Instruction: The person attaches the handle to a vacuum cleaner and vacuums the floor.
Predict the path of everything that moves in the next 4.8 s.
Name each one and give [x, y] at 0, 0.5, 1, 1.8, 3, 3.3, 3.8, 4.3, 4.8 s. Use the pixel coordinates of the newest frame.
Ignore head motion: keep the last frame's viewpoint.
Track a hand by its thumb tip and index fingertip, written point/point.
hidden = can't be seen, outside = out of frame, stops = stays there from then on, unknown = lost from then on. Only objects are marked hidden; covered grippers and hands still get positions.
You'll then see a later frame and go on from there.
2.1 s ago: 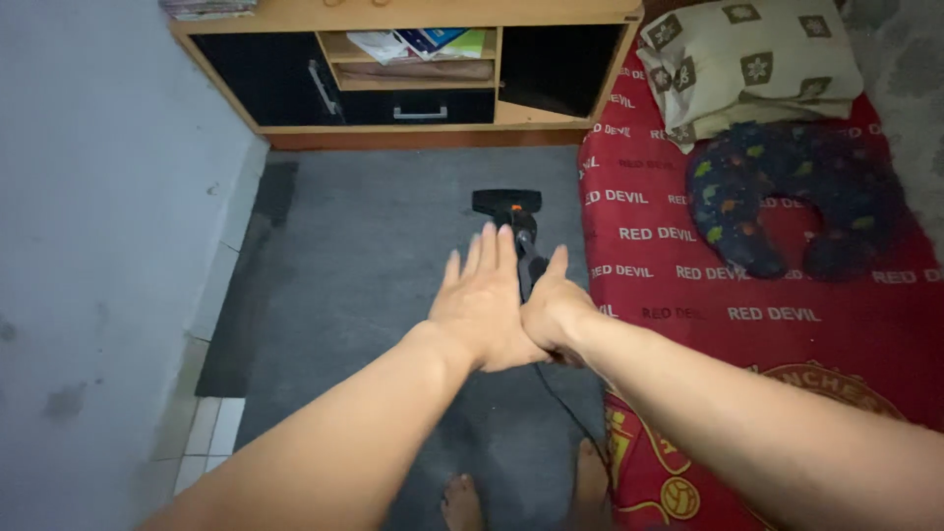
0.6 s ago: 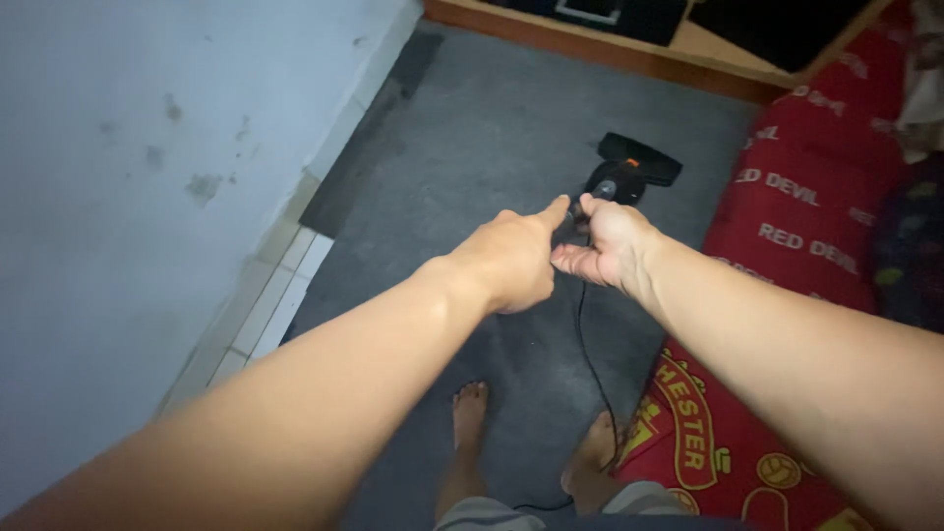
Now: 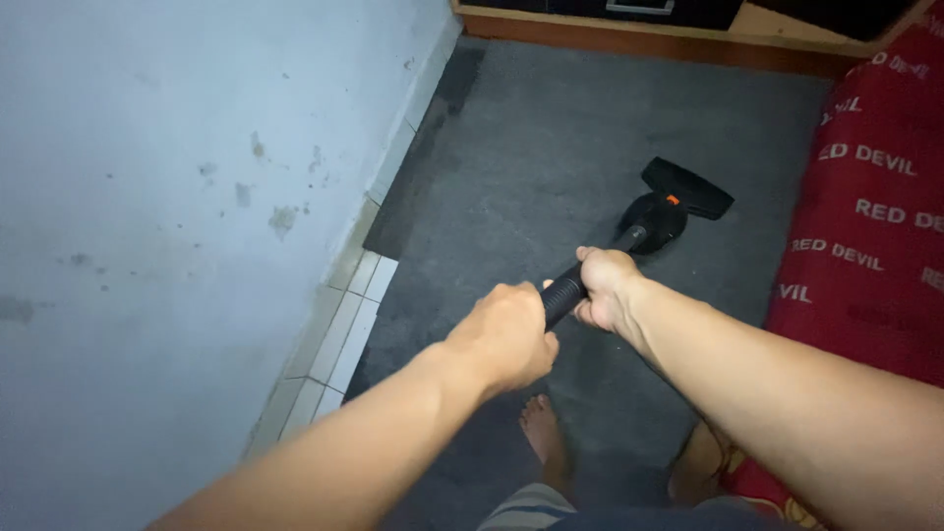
black stick vacuum cleaner: [640, 232] [658, 210] [722, 180] [699, 197] [696, 216] [770, 193] [806, 184] [598, 236] [472, 312]
left hand: [548, 334]/[531, 312] [599, 292]/[567, 292] [673, 274]/[633, 265] [642, 281]/[612, 273] [586, 305]/[564, 289] [688, 283]/[655, 264] [758, 262]/[720, 253] [544, 339]/[515, 332] [455, 443]/[430, 434]
right hand: [584, 244]/[577, 262] [618, 222]/[615, 241] [681, 193]/[664, 210] [635, 215]/[630, 233] [610, 226]/[602, 249] [684, 206]/[679, 222] [720, 196]/[724, 207] [531, 246]/[542, 256] [440, 327]/[456, 330]

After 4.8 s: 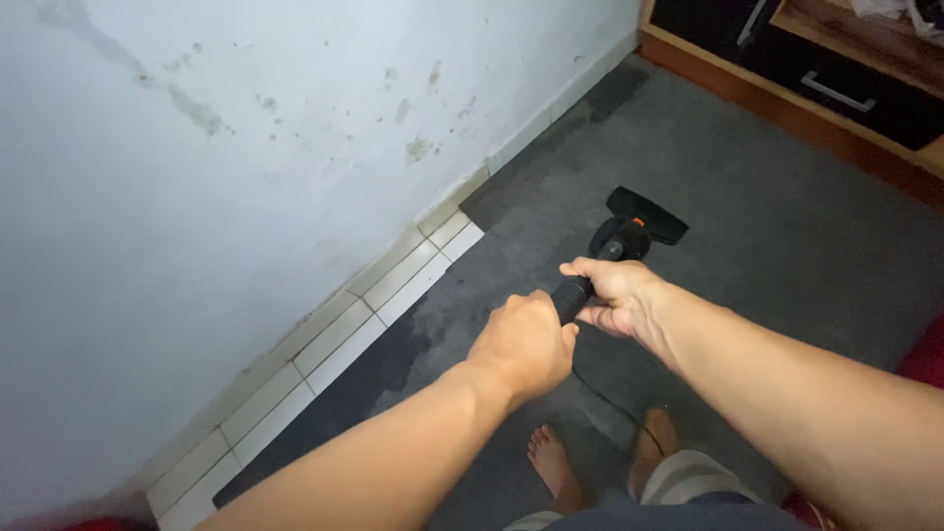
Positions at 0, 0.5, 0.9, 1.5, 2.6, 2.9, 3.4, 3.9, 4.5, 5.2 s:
black stick vacuum cleaner: [614, 248] [661, 208] [734, 146] [704, 113] [581, 169] [581, 172] [598, 129] [611, 85] [586, 126] [576, 217]
left hand: [573, 329]/[545, 321] [628, 283]/[597, 277] [707, 195]/[674, 201] [672, 157]/[648, 162] [542, 227]/[519, 222] [553, 239]/[525, 231] [570, 188]/[551, 180] [598, 121]/[566, 127] [556, 204]/[534, 193] [595, 348]/[556, 307]
right hand: [565, 261]/[572, 273] [618, 230]/[623, 244] [689, 151]/[687, 175] [663, 133]/[658, 153] [547, 205]/[541, 221] [553, 213]/[551, 229] [572, 166]/[569, 185] [598, 105]/[593, 143] [558, 163]/[556, 181] [572, 269]/[571, 282]

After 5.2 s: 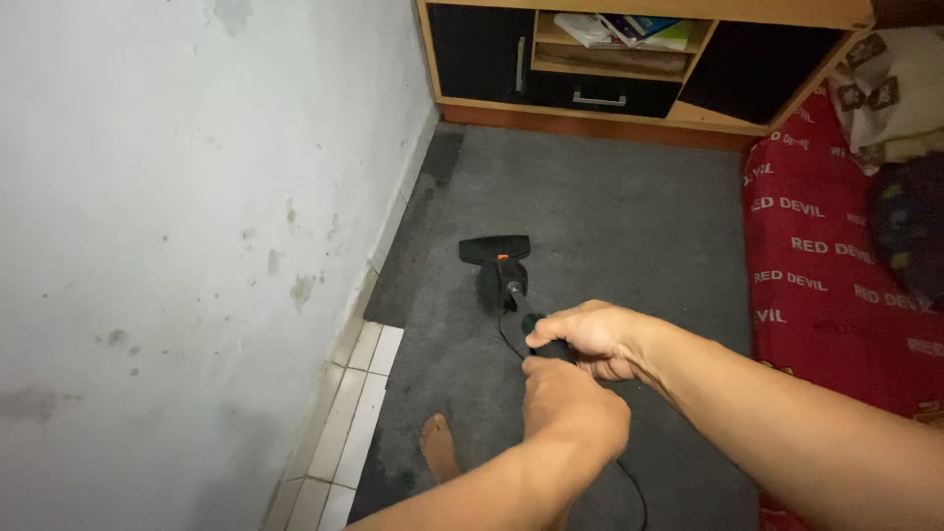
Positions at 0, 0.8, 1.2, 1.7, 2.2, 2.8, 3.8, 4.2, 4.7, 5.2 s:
black stick vacuum cleaner: [510, 286] [519, 181] [541, 172] [539, 208] [564, 260] [570, 205] [601, 240] [621, 304] [612, 265] [606, 205]
left hand: [599, 397]/[540, 373] [529, 239]/[512, 211] [572, 206]/[535, 194] [555, 305]/[528, 273] [558, 358]/[532, 330] [567, 282]/[548, 255] [670, 320]/[612, 294] [672, 414]/[616, 379] [634, 359]/[590, 323] [658, 258]/[610, 234]
right hand: [531, 332]/[533, 340] [511, 199]/[509, 217] [554, 179]/[544, 205] [531, 244]/[530, 269] [534, 288]/[536, 315] [552, 228]/[548, 246] [596, 262]/[604, 293] [594, 333]/[587, 357] [583, 300]/[575, 313] [609, 220]/[602, 241]

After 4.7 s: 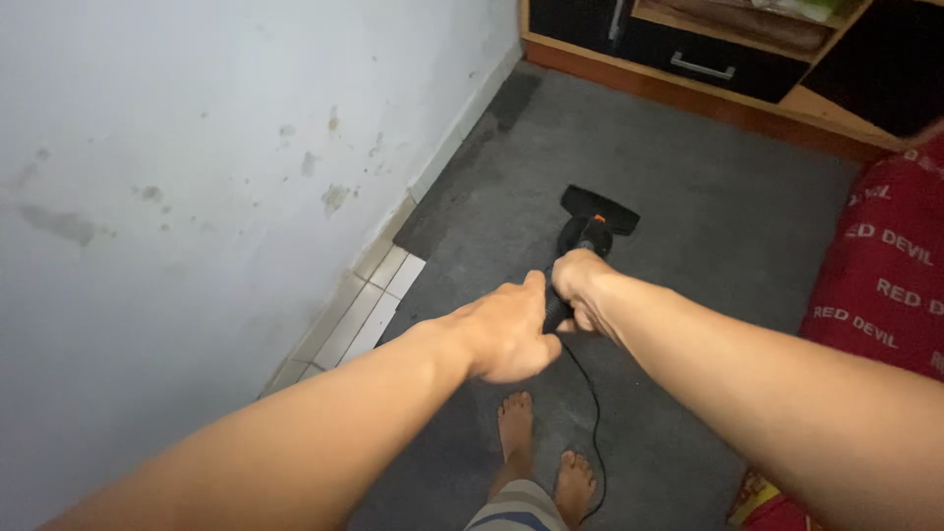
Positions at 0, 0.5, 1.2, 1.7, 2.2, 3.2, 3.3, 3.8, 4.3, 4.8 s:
black stick vacuum cleaner: [586, 243] [606, 177] [679, 239] [745, 384] [754, 336] [802, 277] [814, 296] [915, 500] outside [911, 432]
left hand: [548, 342]/[527, 295] [624, 246]/[592, 209] [744, 322]/[682, 290] outside/[761, 470] [816, 469]/[745, 399] [889, 419]/[808, 347] [907, 451]/[828, 377] outside outside outside
right hand: [558, 275]/[546, 286] [615, 198]/[599, 218] [703, 260]/[688, 278] [788, 386]/[777, 402] [751, 365]/[746, 384] [791, 324]/[803, 347] [802, 346]/[814, 366] outside outside [857, 457]/[868, 479]

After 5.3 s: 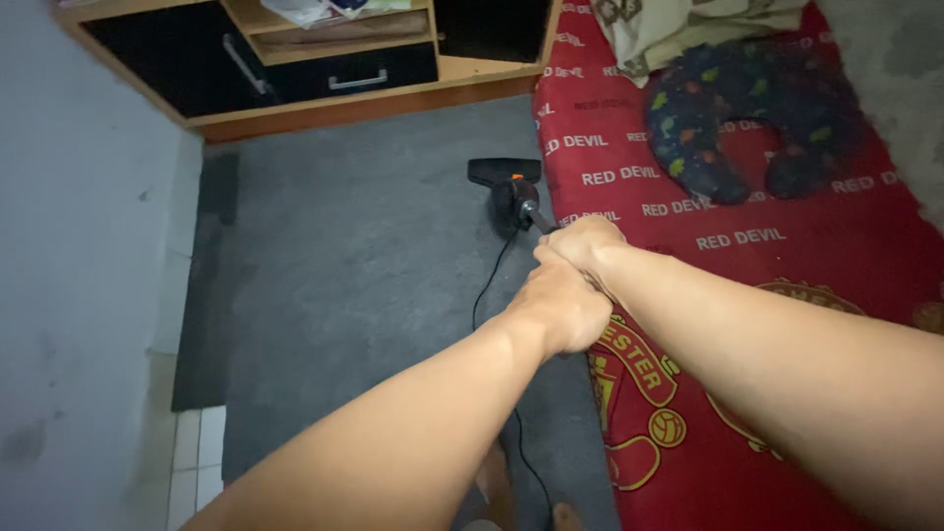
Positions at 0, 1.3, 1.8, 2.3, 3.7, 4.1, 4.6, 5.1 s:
black stick vacuum cleaner: [524, 208] [671, 363] [602, 290] [559, 238] [475, 422] [398, 490] outside [499, 394]
left hand: [599, 300]/[541, 260] [927, 526]/[825, 478] [727, 390]/[686, 375] [595, 333]/[565, 297] outside outside outside outside
right hand: [540, 247]/[562, 260] [699, 388]/[711, 374] [622, 310]/[644, 313] [554, 263]/[549, 266] [430, 466]/[441, 456] [334, 509]/[343, 503] outside [490, 419]/[495, 401]

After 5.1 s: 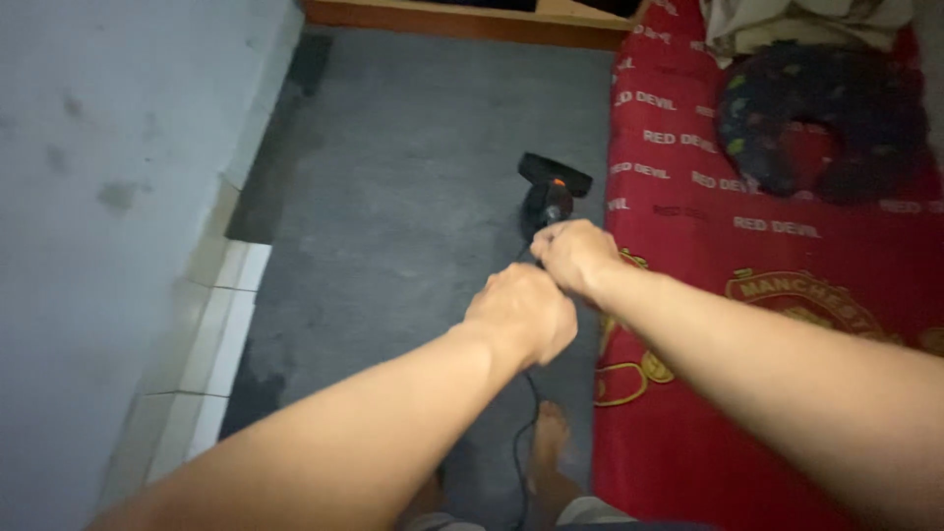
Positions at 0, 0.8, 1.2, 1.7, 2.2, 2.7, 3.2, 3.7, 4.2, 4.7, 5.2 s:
black stick vacuum cleaner: [552, 211] [551, 193] [477, 215] [447, 280] [497, 239] [580, 208] [656, 256] [601, 210] [526, 147] [508, 141] [603, 260]
left hand: [552, 306]/[537, 304] [544, 273]/[533, 274] [420, 295]/[419, 293] [350, 370]/[334, 379] [510, 322]/[487, 327] [692, 330]/[688, 357] [874, 399]/[886, 419] [789, 334]/[800, 339] [674, 235]/[671, 250] [636, 242]/[631, 256] [816, 379]/[825, 384]
right hand: [532, 245]/[537, 241] [526, 222]/[529, 237] [427, 238]/[434, 252] [376, 299]/[378, 315] [470, 267]/[483, 286] [617, 293]/[623, 257] [784, 382]/[744, 309] [712, 320]/[685, 255] [600, 230]/[591, 184] [560, 227]/[564, 186] [740, 369]/[693, 299]

